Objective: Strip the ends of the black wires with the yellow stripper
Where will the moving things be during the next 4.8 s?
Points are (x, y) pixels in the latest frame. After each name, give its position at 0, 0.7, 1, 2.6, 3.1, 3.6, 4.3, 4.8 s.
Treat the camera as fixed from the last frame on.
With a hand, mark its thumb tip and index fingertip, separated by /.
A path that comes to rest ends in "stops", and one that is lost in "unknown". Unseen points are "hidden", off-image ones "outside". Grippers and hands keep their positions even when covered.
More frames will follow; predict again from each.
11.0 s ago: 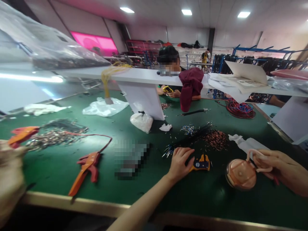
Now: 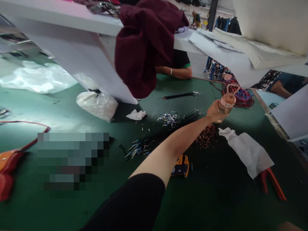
yellow and navy wire stripper: (180, 169) (180, 169) (180, 169) (243, 161) (234, 157) (206, 160) (200, 160) (198, 163)
single thin black wire: hidden hidden (195, 180) (195, 180) (176, 163) (154, 145) (153, 147) (155, 150)
left hand: (228, 114)/(222, 103) (198, 123)/(196, 111) (171, 183)/(175, 156) (185, 161)/(192, 157) (180, 160)/(179, 162) (157, 147)/(162, 142) (155, 148)/(161, 145) (156, 151)/(162, 148)

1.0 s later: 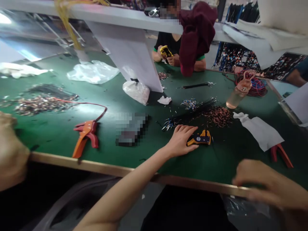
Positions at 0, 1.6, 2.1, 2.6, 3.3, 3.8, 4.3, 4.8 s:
yellow and navy wire stripper: (201, 139) (254, 133) (246, 131) (223, 133) (218, 134) (216, 135) stops
single thin black wire: (214, 151) (214, 151) (199, 135) (184, 119) (184, 119) (186, 121) stops
left hand: (198, 146)/(199, 129) (207, 132)/(212, 130) (201, 133)/(200, 135) (185, 121)/(188, 119) (185, 120)/(188, 119) (187, 122)/(190, 121) stops
right hand: (244, 191)/(236, 181) (231, 133)/(234, 125) (225, 137)/(227, 127) (212, 146)/(209, 136) (214, 147)/(205, 139) (211, 148)/(203, 140) (211, 150)/(202, 142) (210, 150)/(202, 144)

